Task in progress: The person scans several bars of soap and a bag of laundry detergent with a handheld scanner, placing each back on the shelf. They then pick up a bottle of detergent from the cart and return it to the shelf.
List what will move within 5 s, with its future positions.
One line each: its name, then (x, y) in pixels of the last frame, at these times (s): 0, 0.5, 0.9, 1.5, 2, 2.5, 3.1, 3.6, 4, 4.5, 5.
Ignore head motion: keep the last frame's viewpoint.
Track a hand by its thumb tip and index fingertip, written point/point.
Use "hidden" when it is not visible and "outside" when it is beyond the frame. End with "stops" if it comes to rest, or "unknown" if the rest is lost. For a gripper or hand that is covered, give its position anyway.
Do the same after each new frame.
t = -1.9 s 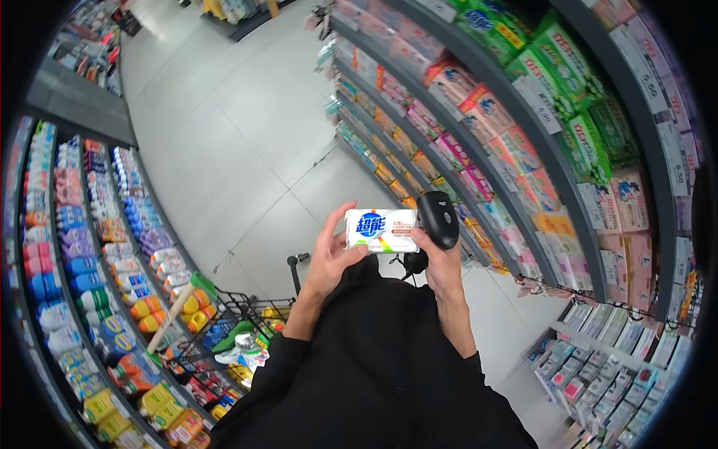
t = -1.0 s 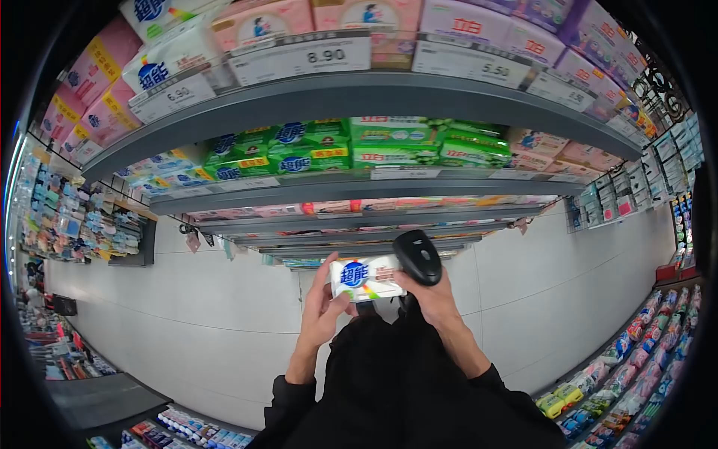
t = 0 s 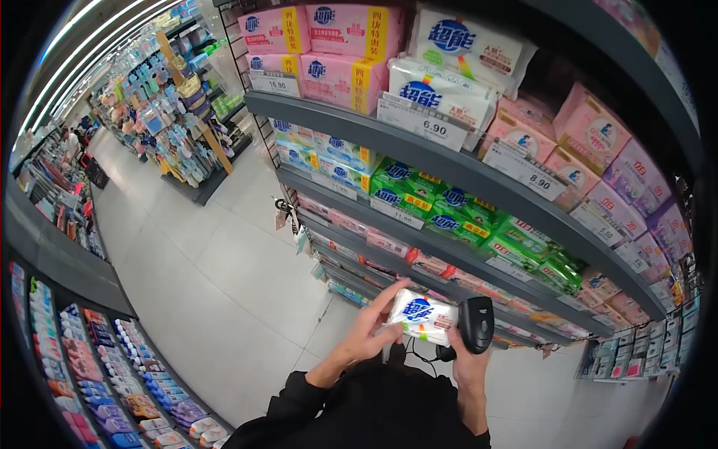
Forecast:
white wrapped soap bar: (424, 317) (443, 193) (450, 59) (459, 53) (458, 48) (461, 48) (456, 50) (463, 46) (453, 49) stops
black handheld barcode scanner: (476, 323) (508, 285) (559, 162) (526, 137) (485, 179) (484, 183) (524, 167) (543, 213) (408, 327) (454, 363) (446, 363)
left hand: (403, 328)/(405, 281) (386, 208)/(384, 135) (409, 69)/(409, 43) (395, 38)/(391, 37) (388, 63)/(392, 30) (388, 56)/(396, 28) (391, 40)/(392, 39) (457, 78)/(474, 30) (469, 119)/(481, 69) (442, 264)/(441, 239) (425, 325)/(425, 315)
right hand: (451, 332)/(464, 318) (466, 313)/(500, 232) (511, 217)/(522, 170) (491, 175)/(487, 149) (453, 213)/(490, 106) (459, 217)/(481, 115) (484, 210)/(494, 112) (491, 244)/(498, 172) (415, 346)/(416, 330) (444, 369)/(451, 373) (440, 372)/(450, 371)

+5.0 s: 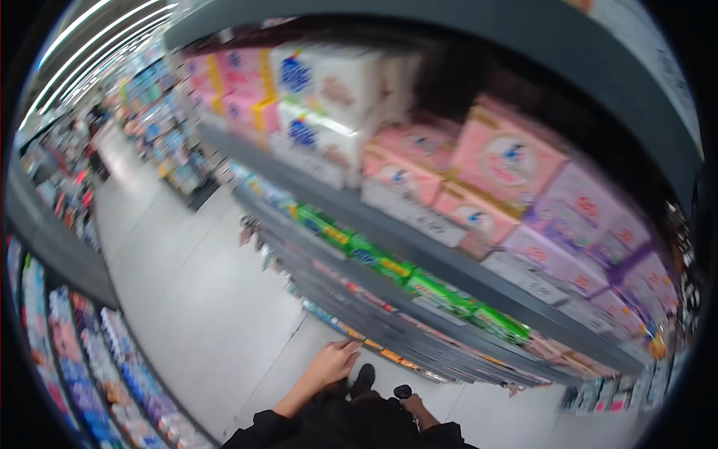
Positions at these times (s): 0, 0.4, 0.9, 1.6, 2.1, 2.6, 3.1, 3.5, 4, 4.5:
black handheld barcode scanner: (403, 392) (385, 369) (362, 422) outside (340, 448) (307, 428) (294, 398) (327, 362) (317, 334) (326, 337)
green soap twin pack with blue logo: hidden hidden outside outside outside outside (282, 432) (294, 381) (279, 332) (281, 311)
left hand: (358, 354)/(359, 344) (301, 397)/(296, 387) outside outside outside outside (267, 413)/(297, 415) (268, 370)/(294, 376) (264, 323)/(280, 319) (265, 321)/(283, 296)
right hand: (395, 400)/(408, 400) (384, 380)/(387, 380) (372, 429)/(370, 420) outside/(334, 447) outside/(346, 444) (314, 438)/(318, 432) (293, 414)/(287, 403) (314, 382)/(315, 365) (297, 349)/(308, 334) (299, 340)/(322, 326)

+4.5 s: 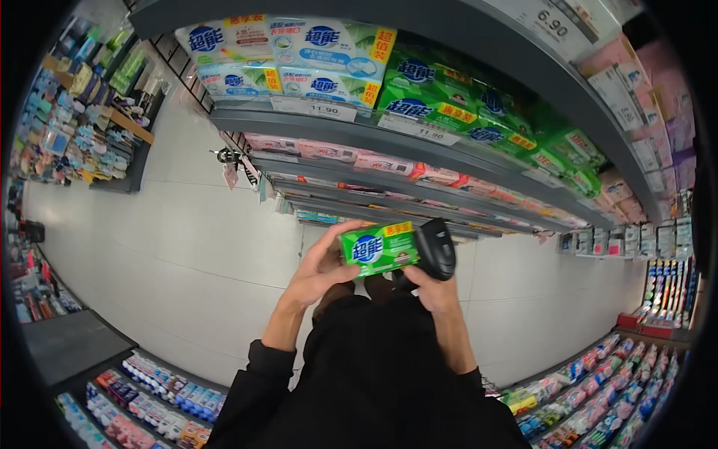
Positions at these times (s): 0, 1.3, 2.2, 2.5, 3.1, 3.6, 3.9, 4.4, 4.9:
black handheld barcode scanner: (435, 249) (547, 168) (488, 206) (410, 250) (431, 303) (470, 341) (448, 358) (388, 379) (367, 376)
green soap twin pack with blue logo: (379, 248) (478, 94) (456, 87) (468, 88) (434, 74) stops
left hand: (361, 273)/(362, 226) (416, 89)/(429, 52) (420, 101)/(430, 52) (440, 94)/(453, 56) (485, 170)/(520, 140) (516, 362)/(529, 358) (509, 374)/(514, 374) (485, 373)/(482, 381) (415, 422)/(412, 429)
right hand: (405, 270)/(418, 238) (516, 186)/(525, 115) (450, 216)/(457, 179) (407, 263)/(412, 249) (423, 316)/(427, 315) (462, 341)/(460, 342) (443, 357)/(437, 360) (396, 371)/(382, 371) (376, 371)/(362, 368)

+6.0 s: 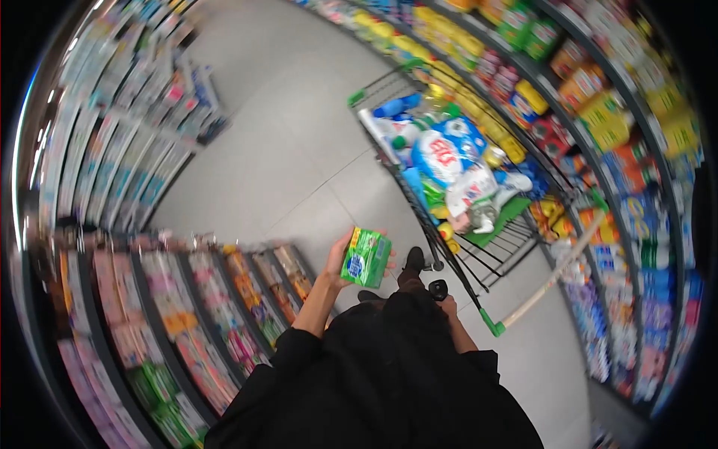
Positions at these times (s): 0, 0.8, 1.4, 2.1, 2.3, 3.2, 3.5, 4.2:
black handheld barcode scanner: (438, 290) (243, 324) (186, 337) (186, 425) (182, 433) (178, 436) (191, 444) outside
green soap twin pack with blue logo: (366, 257) (284, 339) (230, 356) (225, 447) outside (197, 448) outside outside
left hand: (352, 224)/(388, 232) (245, 354)/(253, 339) (211, 401)/(212, 383) outside outside outside outside outside
right hand: (430, 299)/(438, 297) (257, 343)/(249, 329) (219, 360)/(194, 354) (211, 435)/(199, 440) (206, 445)/(194, 448) (201, 446)/outside outside outside

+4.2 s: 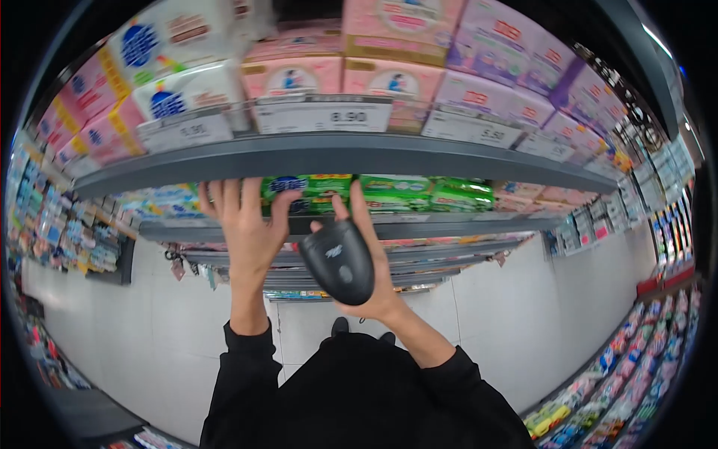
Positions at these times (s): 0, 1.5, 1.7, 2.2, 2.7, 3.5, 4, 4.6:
black handheld barcode scanner: (339, 262) (427, 422) (406, 427) (386, 436) (378, 403) (362, 376) (384, 345) (544, 233)
green soap bar with red lettering: hidden outside outside outside outside (336, 416) (340, 360) (493, 222)
left hand: (294, 189)/(268, 168) (510, 431)/(517, 430) outside outside outside (324, 429)/(320, 418) (327, 376)/(316, 352) (448, 235)/(466, 208)
right hand: (318, 277)/(348, 195) (421, 420)/(416, 421) (407, 422)/(397, 422) (391, 431)/(384, 429) (392, 401)/(384, 397) (364, 399)/(360, 388) (366, 365)/(378, 356) (517, 237)/(525, 230)

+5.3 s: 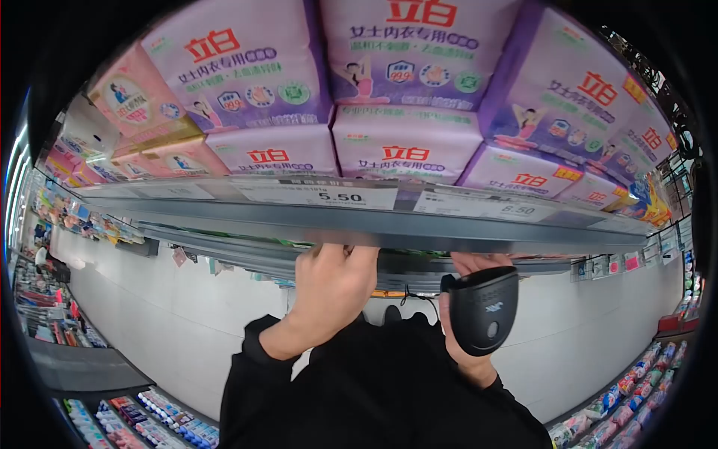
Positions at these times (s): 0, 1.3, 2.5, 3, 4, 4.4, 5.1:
black handheld barcode scanner: (482, 310) (466, 308) (469, 313) (464, 307) (461, 299) (441, 294) (460, 329)
left hand: (365, 241)/(369, 231) (411, 305)/(370, 248) (420, 305)/(384, 267) (421, 308)/(383, 257) (409, 296)/(355, 249) (404, 295)/(349, 246) (356, 262)/(338, 248)
right hand: (444, 301)/(476, 258) (431, 305)/(449, 265) (423, 317)/(450, 264) (432, 311)/(453, 262) (442, 319)/(457, 261) (429, 307)/(461, 248) (441, 302)/(451, 273)

